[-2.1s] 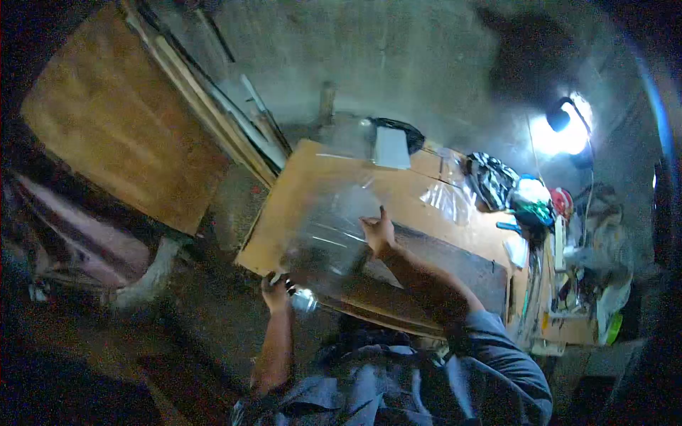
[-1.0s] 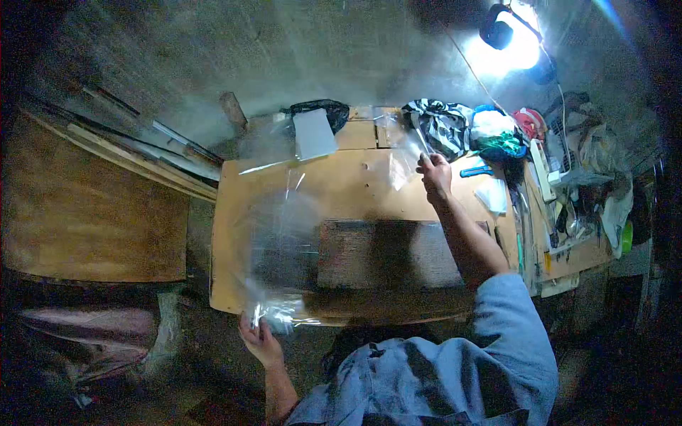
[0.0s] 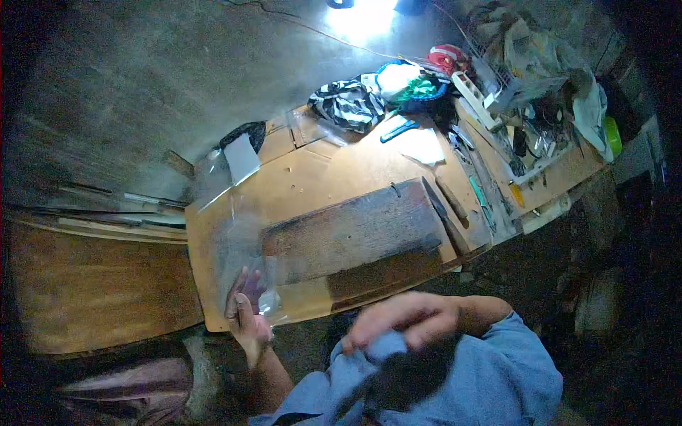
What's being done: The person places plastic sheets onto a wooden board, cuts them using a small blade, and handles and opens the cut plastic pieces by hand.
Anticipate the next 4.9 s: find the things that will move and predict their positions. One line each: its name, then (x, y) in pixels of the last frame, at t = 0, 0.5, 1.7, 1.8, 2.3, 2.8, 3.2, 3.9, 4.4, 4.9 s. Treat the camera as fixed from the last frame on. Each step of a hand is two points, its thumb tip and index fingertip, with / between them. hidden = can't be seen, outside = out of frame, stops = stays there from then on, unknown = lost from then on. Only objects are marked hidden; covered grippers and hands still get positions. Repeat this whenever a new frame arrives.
folded clear plastic sheet: (254, 295) (345, 271) (346, 291) (339, 293) (341, 294) (364, 302) (347, 289) (379, 325) (331, 311) (349, 270)
left hand: (235, 296)/(236, 275) (342, 303)/(350, 298) (329, 288)/(304, 259) (329, 294)/(305, 258) (325, 287)/(325, 286) (343, 294)/(339, 292) (313, 311)/(319, 300) (366, 329)/(364, 324) (364, 347)/(359, 340) (338, 321)/(343, 309)
right hand: (411, 351)/(357, 341) (429, 248)/(428, 265) (361, 276)/(360, 273) (352, 289)/(349, 285) (349, 293)/(339, 284) (361, 294)/(366, 293) (384, 255)/(384, 260) (373, 313)/(361, 300) (354, 269)/(353, 275) (366, 227)/(367, 234)

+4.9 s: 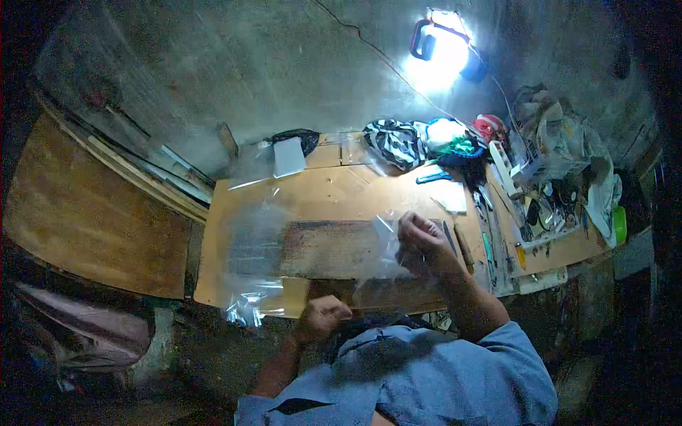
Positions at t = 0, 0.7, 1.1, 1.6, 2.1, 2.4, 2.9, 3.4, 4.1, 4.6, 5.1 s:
folded clear plastic sheet: (373, 266) (351, 264) (342, 262) (351, 250) (351, 262) (336, 249) (327, 257) (327, 262) (328, 259) (327, 256) (325, 253)
clear plastic sheet: (364, 173) (364, 173) (364, 173) (364, 173) (364, 173) (364, 173) (365, 173) (368, 223) (370, 229) (373, 228) (372, 223)
left hand: (340, 318)/(346, 311) (320, 251)/(322, 260) (305, 243)/(307, 248) (322, 258)/(328, 261) (322, 243)/(322, 247) (293, 216)/(292, 216) (330, 272)/(326, 247) (342, 258)/(335, 233) (346, 255)/(344, 228) (342, 246)/(336, 222) (338, 244)/(333, 221)
right hand: (407, 222)/(406, 229) (389, 269)/(390, 271) (391, 279)/(389, 270) (402, 217)/(397, 223) (385, 238)/(383, 241) (375, 217)/(375, 224) (371, 174)/(381, 174) (356, 282)/(360, 258) (350, 268)/(358, 241) (364, 251)/(373, 229) (373, 265)/(382, 243)

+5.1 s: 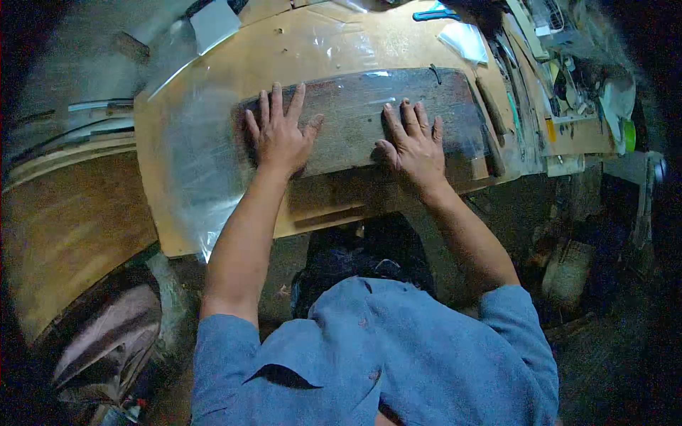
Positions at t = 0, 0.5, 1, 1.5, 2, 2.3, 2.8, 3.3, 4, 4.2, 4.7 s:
small clear plastic piece: hidden hidden (475, 143) (466, 141) (445, 174) (445, 175) (443, 177) (427, 167) (408, 176) (394, 184) (366, 208)
left hand: (318, 118)/(301, 85) (317, 152)/(292, 110) (383, 193)/(361, 141) (441, 180)/(435, 171) (444, 170)/(445, 177) (443, 180)/(438, 185) (436, 164)/(437, 170) (415, 154)/(414, 161) (397, 175)/(398, 178) (381, 185)/(383, 190) (341, 193)/(354, 196)
right hand: (380, 141)/(388, 106) (465, 145)/(482, 128) (480, 138)/(485, 132) (485, 143)/(478, 139) (458, 183)/(451, 181) (453, 183)/(451, 188) (455, 181)/(450, 180) (469, 133)/(465, 133) (428, 184)/(415, 173) (412, 189)/(404, 188) (386, 201)/(387, 203)

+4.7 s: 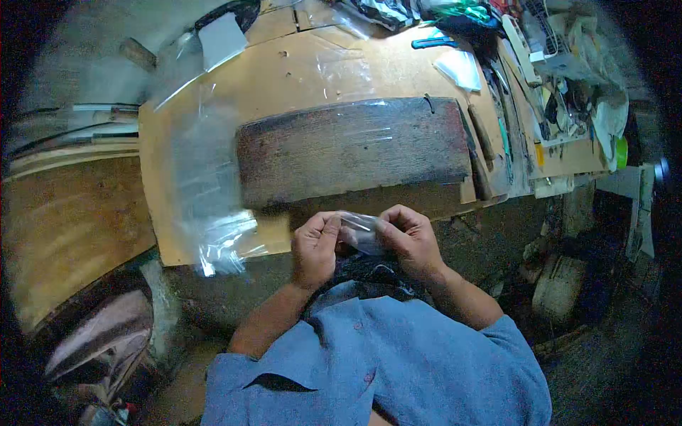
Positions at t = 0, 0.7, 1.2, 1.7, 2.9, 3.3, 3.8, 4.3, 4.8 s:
kitchen knife: (474, 152) (474, 152) (474, 152) (474, 152) (478, 150) (473, 152) (461, 233) (423, 252) (389, 258)
small clear plastic piece: (360, 231) (345, 235) (342, 236) (351, 236) (375, 235) (375, 248) (354, 224) (358, 241) (361, 258)
left hand: (338, 217)/(349, 220) (332, 237)/(334, 236) (326, 225)/(328, 233) (344, 240)/(347, 243) (361, 237)/(364, 241) (355, 241)/(361, 249) (332, 220)/(341, 227) (351, 252)/(351, 243) (372, 281)/(372, 282)
right hand: (378, 225)/(379, 227) (362, 235)/(360, 232) (361, 254)/(354, 247) (366, 253)/(362, 249) (482, 167)/(490, 156) (477, 174)/(486, 165) (507, 263)/(506, 241) (475, 277)/(473, 252) (451, 275)/(446, 251)

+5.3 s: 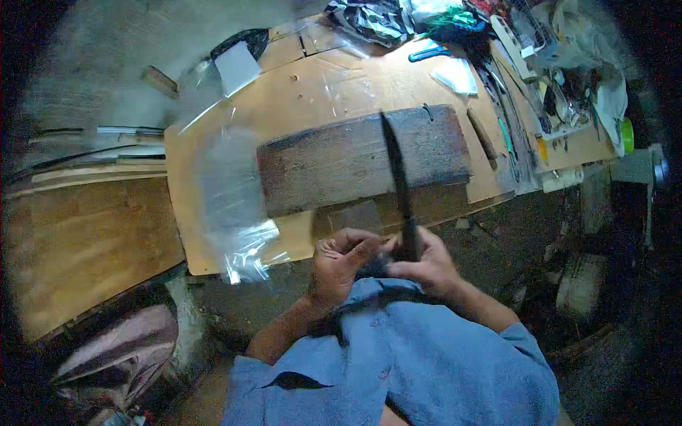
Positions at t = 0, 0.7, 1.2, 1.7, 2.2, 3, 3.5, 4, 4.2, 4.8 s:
kitchen knife: (402, 192) (406, 171) (402, 218) (401, 248) (512, 146) (498, 155) stops
small clear plastic piece: (357, 226) (370, 255) (336, 223) (323, 216) (366, 256) (384, 248) (395, 245) (363, 217) (370, 231) (369, 234)
small clear plastic piece: hidden hidden hidden hidden hidden hidden hidden (402, 192) (418, 175) (446, 169)
left hand: (371, 241)/(377, 242) (356, 263)/(361, 261) (318, 229)/(326, 233) (306, 228)/(314, 226) (352, 268)/(356, 268) (372, 269)/(374, 268) (384, 252)/(383, 253) (357, 225)/(359, 226) (360, 235)/(362, 235) (361, 236)/(364, 234)
right hand: (389, 271)/(392, 246) (384, 245)/(403, 225) (430, 262)/(432, 239) (441, 278)/(440, 253) (507, 175)/(519, 162) (495, 169)/(507, 162) (397, 251)/(392, 234) (422, 185)/(421, 185) (413, 163)/(418, 152) (397, 206)/(403, 187)

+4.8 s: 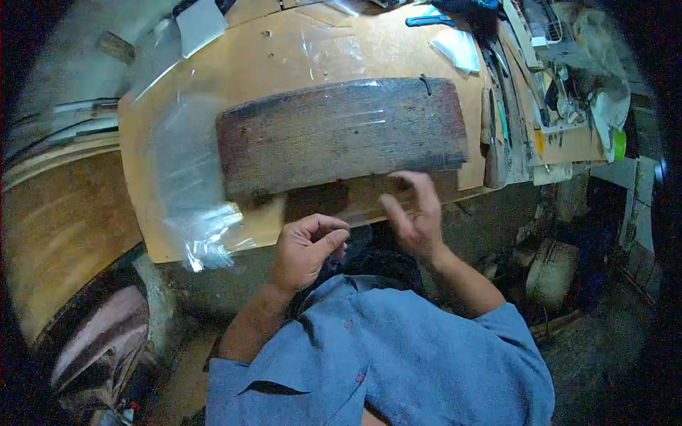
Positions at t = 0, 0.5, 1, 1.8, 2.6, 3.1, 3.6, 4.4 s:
small thin dark blade: (426, 84) (426, 84) (426, 84) (426, 84) (426, 84) (429, 78) (416, 112) (349, 173)
small clear plastic piece: (354, 234) (342, 227) (336, 209) (333, 199) (342, 192) stops
left hand: (343, 233)/(345, 229) (334, 217)/(335, 220) (296, 189)/(294, 184) (358, 220)/(339, 183) (355, 219)/(341, 182) (356, 219)/(341, 181) (354, 220)/(342, 181) (348, 219)/(341, 181)
right hand: (387, 197)/(396, 175) (346, 230)/(345, 229) (345, 194)/(344, 197) unknown

